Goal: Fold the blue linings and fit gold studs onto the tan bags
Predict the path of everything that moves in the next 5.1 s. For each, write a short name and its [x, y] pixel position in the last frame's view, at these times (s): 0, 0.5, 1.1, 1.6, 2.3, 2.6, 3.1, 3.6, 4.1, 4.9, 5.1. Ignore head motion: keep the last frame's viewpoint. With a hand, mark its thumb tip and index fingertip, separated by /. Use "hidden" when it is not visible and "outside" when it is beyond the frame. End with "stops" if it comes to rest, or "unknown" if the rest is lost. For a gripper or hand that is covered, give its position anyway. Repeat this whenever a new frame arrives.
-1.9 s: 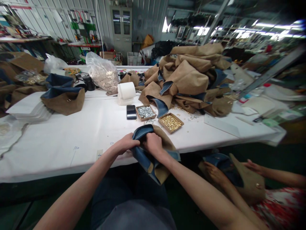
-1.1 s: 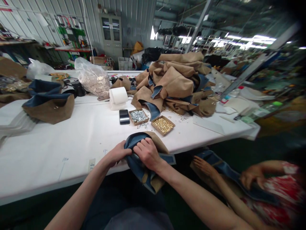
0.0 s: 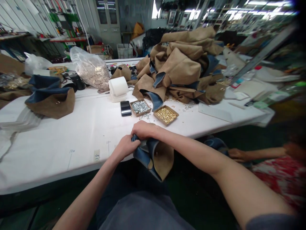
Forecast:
tan bag with blue lining: [154, 155] [146, 158] [153, 158] [163, 162] [168, 166] [165, 166] [164, 161] [166, 160] [167, 156] [168, 165] [175, 161]
small gold stud: hidden hidden hidden hidden hidden hidden hidden hidden hidden [179, 116] [172, 135]
left hand: [138, 142]/[136, 145] [148, 140]/[138, 132] [160, 153]/[150, 138] [169, 169]/[161, 142] [170, 175]/[162, 150] [169, 163]/[165, 145] [172, 151]/[169, 142] [172, 142]/[171, 133] [173, 114]/[172, 116] [179, 115]/[178, 118] [176, 132]/[171, 139]
right hand: [139, 135]/[135, 137] [143, 132]/[144, 134] [153, 132]/[152, 131] [162, 140]/[161, 137] [169, 144]/[166, 138] [171, 142]/[170, 144] [173, 143]/[172, 144] [172, 141]/[171, 144] [172, 140]/[171, 143] [175, 144]/[172, 143] [181, 149]/[178, 145]

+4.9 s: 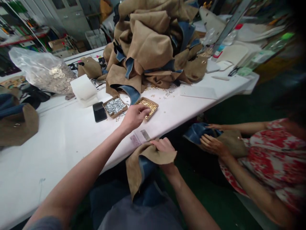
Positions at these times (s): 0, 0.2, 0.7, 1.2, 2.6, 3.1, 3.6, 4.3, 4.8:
tan bag with blue lining: [146, 171] [148, 171] [139, 178] [135, 183] [127, 190] [125, 192] [130, 200] [134, 184] [127, 171]
small gold stud: [150, 111] [142, 139] [135, 152] hidden hidden hidden [128, 186] hidden hidden
left hand: [149, 110]/[150, 114] [144, 136]/[143, 143] [135, 151]/[138, 157] [133, 153]/[132, 161] [126, 158]/[124, 166] [122, 167]/[125, 163] [120, 178]/[128, 154] [109, 151]/[117, 148] [97, 152]/[100, 155]
right hand: [151, 144]/[150, 143] [156, 151]/[153, 146] [149, 158]/[146, 152] [145, 160]/[143, 154] [139, 161]/[138, 158] [139, 168]/[133, 163] [141, 182]/[132, 168] [125, 136]/[121, 141] [107, 131]/[109, 132]

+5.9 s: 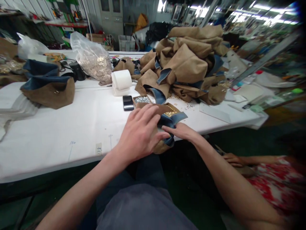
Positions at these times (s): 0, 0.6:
left hand: [167, 135]/[165, 118] [153, 123]/[150, 116]
right hand: [163, 128]/[168, 129] [155, 134]/[163, 138]

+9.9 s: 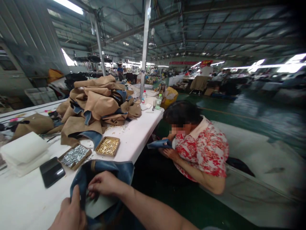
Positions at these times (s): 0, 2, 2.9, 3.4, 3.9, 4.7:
tan bag with blue lining: [103, 192] hidden hidden [111, 194] [106, 193] [101, 198]

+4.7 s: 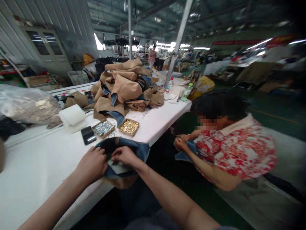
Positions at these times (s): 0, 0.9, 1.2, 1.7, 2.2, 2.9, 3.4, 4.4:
left hand: [105, 162]/[104, 165] [99, 164]/[94, 170] [102, 154]/[94, 163] [102, 160]/[101, 150] [105, 154]/[99, 140] [102, 160]/[98, 153] [100, 157]/[100, 156] [97, 159]/[97, 158]
right hand: [111, 160]/[111, 158] [112, 162]/[110, 164] [113, 162]/[109, 164] [112, 162]/[109, 164] outside [110, 150]/[112, 149] [113, 157]/[111, 159] [113, 157]/[109, 161]

